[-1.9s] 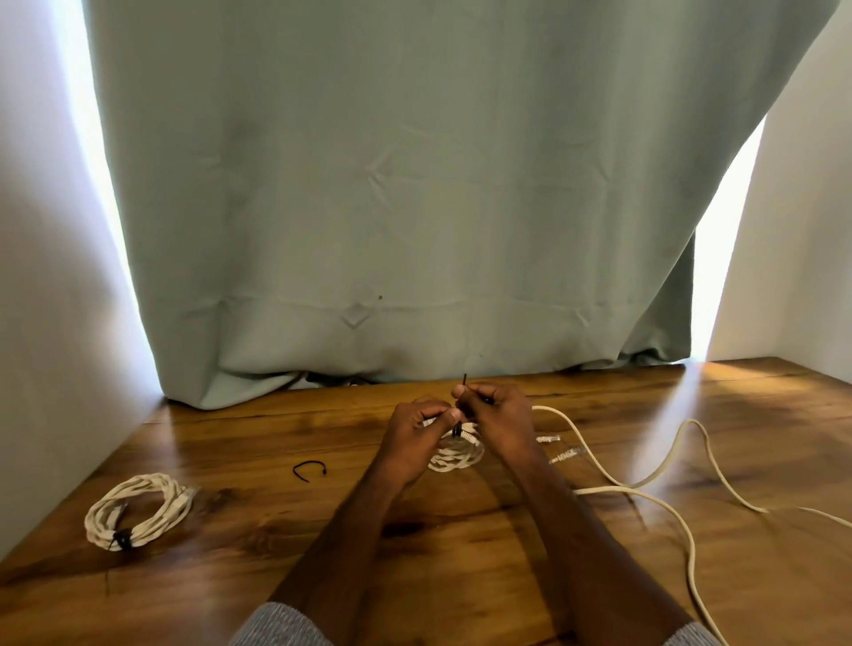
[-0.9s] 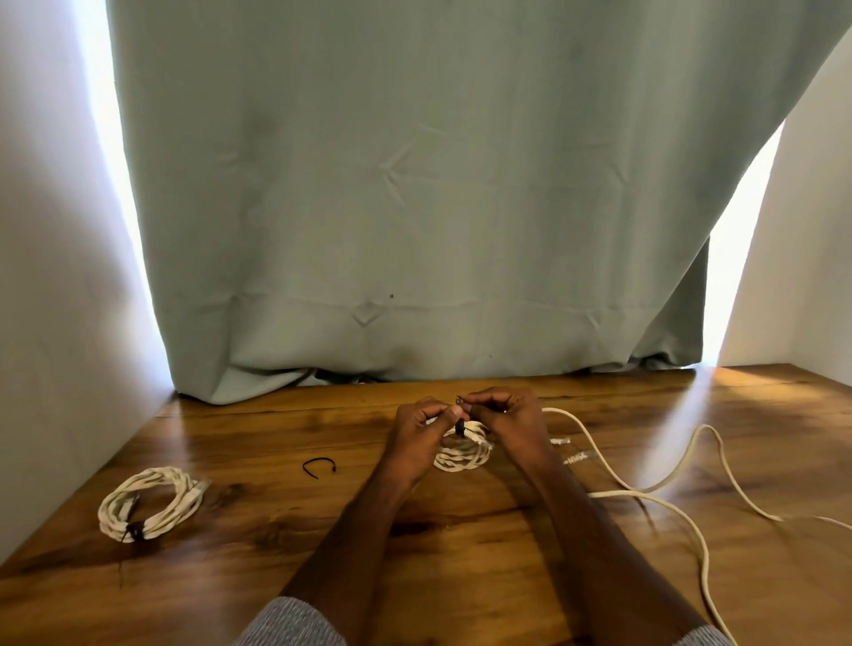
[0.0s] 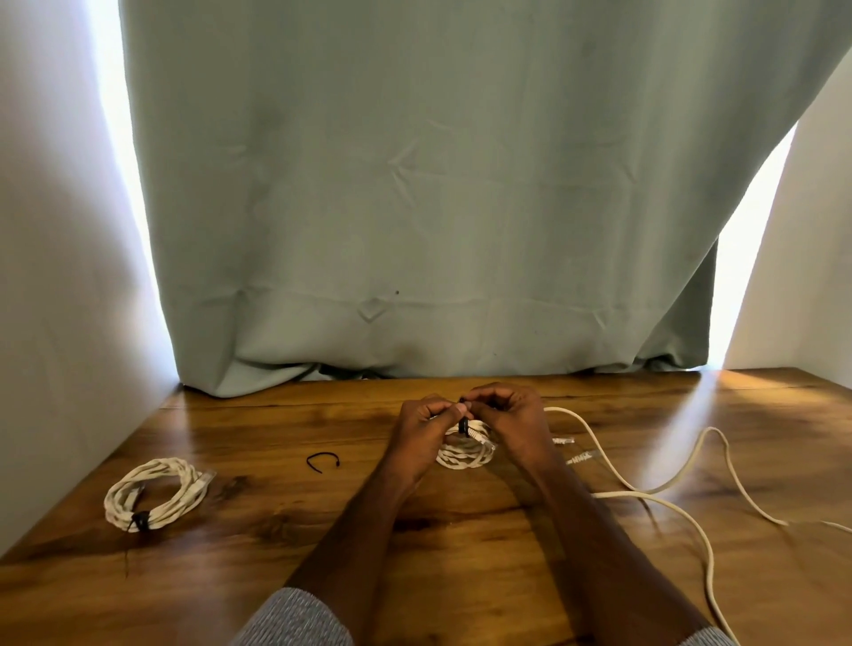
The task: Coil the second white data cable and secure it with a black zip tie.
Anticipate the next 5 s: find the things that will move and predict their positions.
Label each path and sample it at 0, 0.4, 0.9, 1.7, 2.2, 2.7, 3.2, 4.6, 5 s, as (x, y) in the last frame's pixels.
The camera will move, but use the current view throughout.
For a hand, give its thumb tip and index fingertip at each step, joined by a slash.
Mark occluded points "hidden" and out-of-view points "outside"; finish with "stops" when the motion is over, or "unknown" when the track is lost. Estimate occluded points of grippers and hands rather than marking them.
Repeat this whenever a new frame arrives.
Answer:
white data cable: (466, 446) (469, 446) (466, 441) (472, 441) (460, 419) (461, 428) (445, 420) (340, 441) (189, 506)
black zip tie: (463, 421) (467, 421) (471, 415) (476, 398) (475, 399) (462, 415) (452, 425) (329, 479) (181, 559)
left hand: (462, 406)/(471, 414) (464, 406)/(471, 413) (490, 429)/(478, 418) (482, 403)/(482, 377) (479, 415)/(476, 398) (466, 434)/(465, 423) (453, 436)/(448, 430) (324, 474)/(336, 466) (165, 564)/(178, 559)
right hand: (467, 406)/(464, 396) (466, 400)/(462, 395) (476, 387)/(474, 391) (481, 376)/(478, 377) (482, 372)/(479, 374) (468, 396)/(465, 397) (455, 408)/(451, 408) (325, 482)/(326, 456) (170, 573)/(176, 541)

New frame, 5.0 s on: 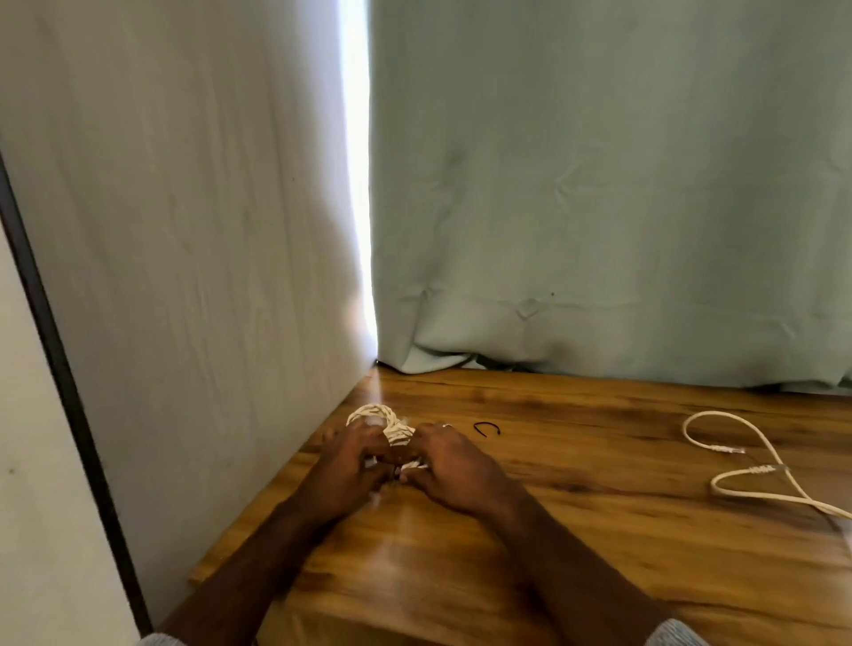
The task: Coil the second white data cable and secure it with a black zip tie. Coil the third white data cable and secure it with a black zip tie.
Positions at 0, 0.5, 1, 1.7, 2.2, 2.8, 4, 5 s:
white data cable: (398, 440) (379, 443) stops
white data cable: (772, 477) (772, 477) (772, 477) outside outside (825, 424) (783, 393) (710, 388)
black zip tie: (397, 472) (372, 462) stops
left hand: (396, 466)/(406, 462) (360, 433)/(366, 428) (550, 437)/(555, 442) (724, 494)/(725, 488) (672, 430)/(683, 430) (626, 376)/(651, 414) (629, 384)/(636, 423) (610, 371)/(628, 392)
right hand: (398, 473)/(398, 456) (373, 468)/(377, 435) (588, 448)/(581, 444) (840, 532)/(818, 510) (732, 433)/(718, 422) (654, 369)/(646, 375) (628, 402)/(637, 402) (643, 395)/(635, 414)

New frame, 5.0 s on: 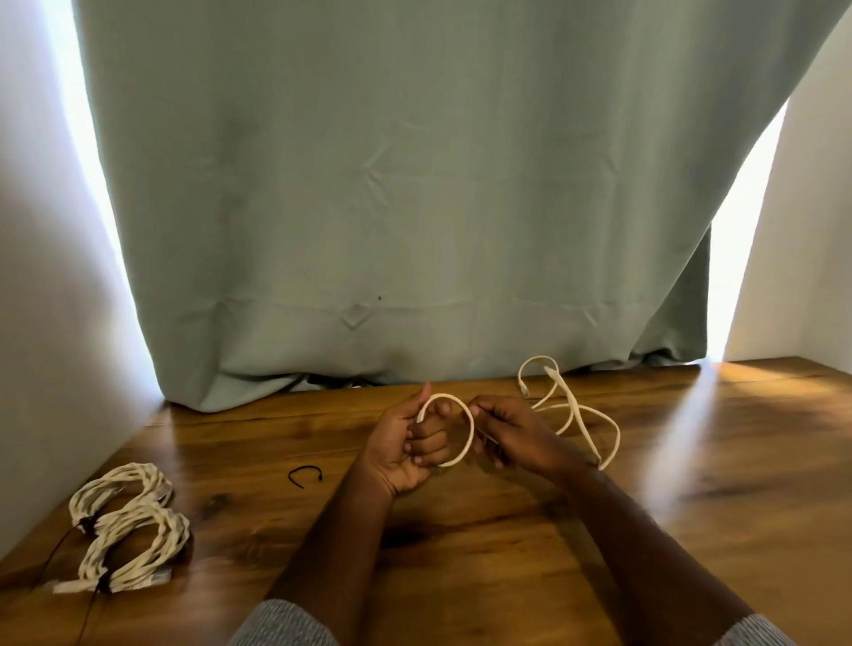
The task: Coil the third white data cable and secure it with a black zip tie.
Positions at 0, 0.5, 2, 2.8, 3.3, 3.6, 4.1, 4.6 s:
white data cable: (519, 416) (506, 409) (478, 427) (471, 432) (449, 418) (451, 419) (463, 428) (505, 414)
left hand: (436, 386)/(453, 412) (413, 385)/(451, 383) (454, 396)/(469, 429) (454, 390)/(448, 418) (411, 376)/(428, 389) (415, 377)/(458, 375) (430, 382)/(464, 383) (463, 348)/(498, 345)
right hand: (471, 407)/(466, 430) (468, 424)/(475, 435) (459, 399)/(454, 422) (471, 386)/(467, 401) (490, 397)/(493, 434) (489, 412)/(506, 441) (539, 449)/(503, 418) (587, 435)/(542, 410)

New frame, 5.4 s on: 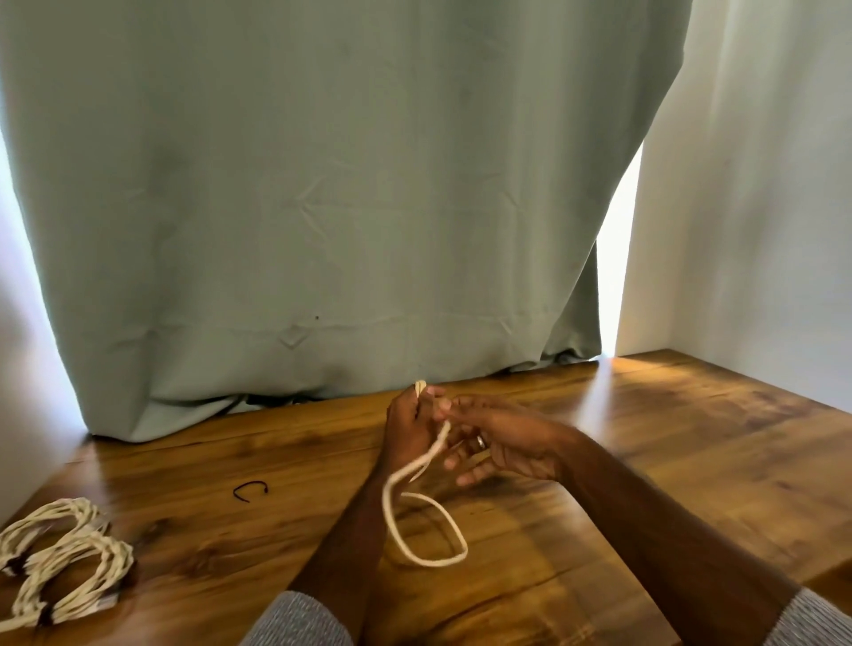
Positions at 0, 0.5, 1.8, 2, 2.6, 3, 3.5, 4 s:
white data cable: (421, 459) (447, 430) (402, 422) (403, 420) (407, 429) (390, 411) (373, 409) (375, 420)
left hand: (430, 388)/(443, 398) (461, 414)/(461, 435) (381, 392)/(378, 420) (377, 394)/(377, 419) (384, 396)/(387, 421) (363, 388)/(379, 395) (355, 387)/(378, 382) (375, 390)/(388, 397)
right hand: (442, 416)/(431, 422) (458, 343)/(460, 358) (397, 397)/(394, 420) (402, 392)/(398, 412) (404, 389)/(403, 413) (413, 409)/(404, 423) (394, 449)/(408, 437) (391, 451)/(390, 449)

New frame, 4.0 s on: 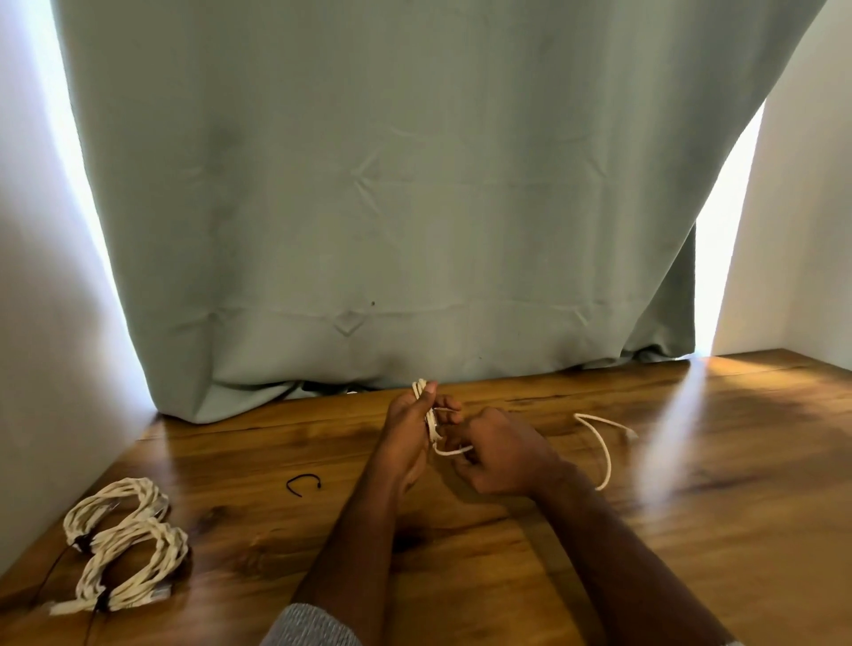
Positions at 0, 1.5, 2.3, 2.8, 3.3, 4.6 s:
white data cable: (434, 418) (461, 425) (445, 409) (434, 409) (451, 418) (464, 440)
left hand: (434, 385)/(449, 394) (433, 386)/(440, 414) (415, 380)/(452, 381) (419, 381)/(441, 380) (460, 401)/(476, 414) (441, 393)/(458, 426)
right hand: (453, 456)/(450, 452) (479, 383)/(465, 417) (475, 411)/(457, 421) (446, 452)/(464, 466) (447, 440)/(444, 446) (472, 416)/(467, 426)

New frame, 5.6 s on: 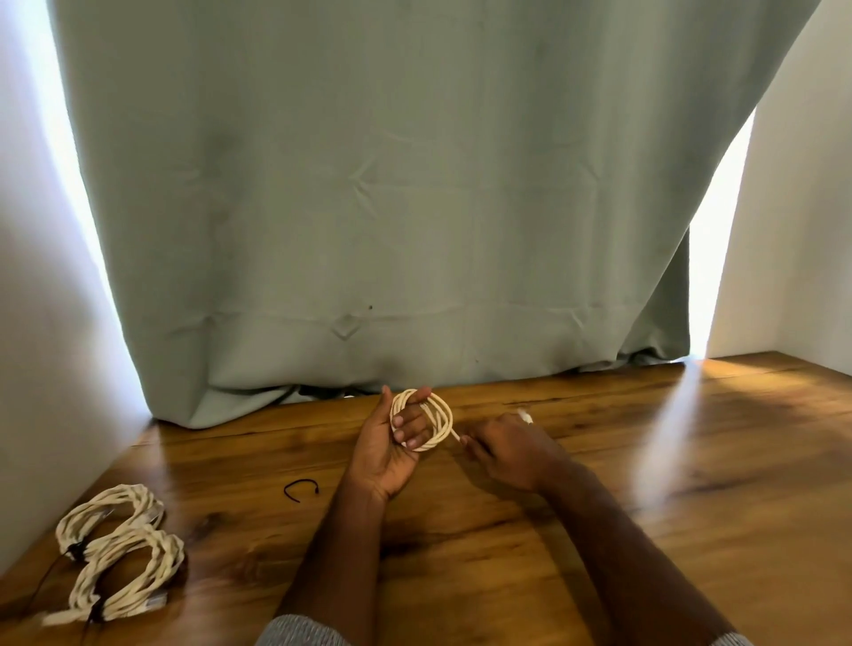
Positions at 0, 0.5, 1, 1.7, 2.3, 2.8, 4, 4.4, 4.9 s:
white data cable: (423, 420) (432, 435) (467, 455) (460, 460) (444, 466) (329, 460) (289, 456) (298, 454) (327, 445)
black zip tie: (301, 487) (301, 487) (301, 487) (301, 487) (301, 487) hidden hidden (334, 453) (327, 449)
left hand: (394, 387)/(433, 393) (439, 406)/(450, 410) (460, 407)/(482, 453) (432, 393)/(456, 447) (436, 424)/(442, 453) (315, 412)/(328, 448) (257, 424)/(277, 445) (264, 425)/(274, 445) (305, 418)/(313, 431)
right hand: (461, 436)/(469, 446) (450, 480)/(448, 472) (479, 420)/(471, 415) (455, 436)/(443, 419) (445, 428)/(439, 439) (337, 391)/(331, 444) (320, 486)/(319, 487) (345, 444)/(337, 451) (330, 445)/(328, 444)

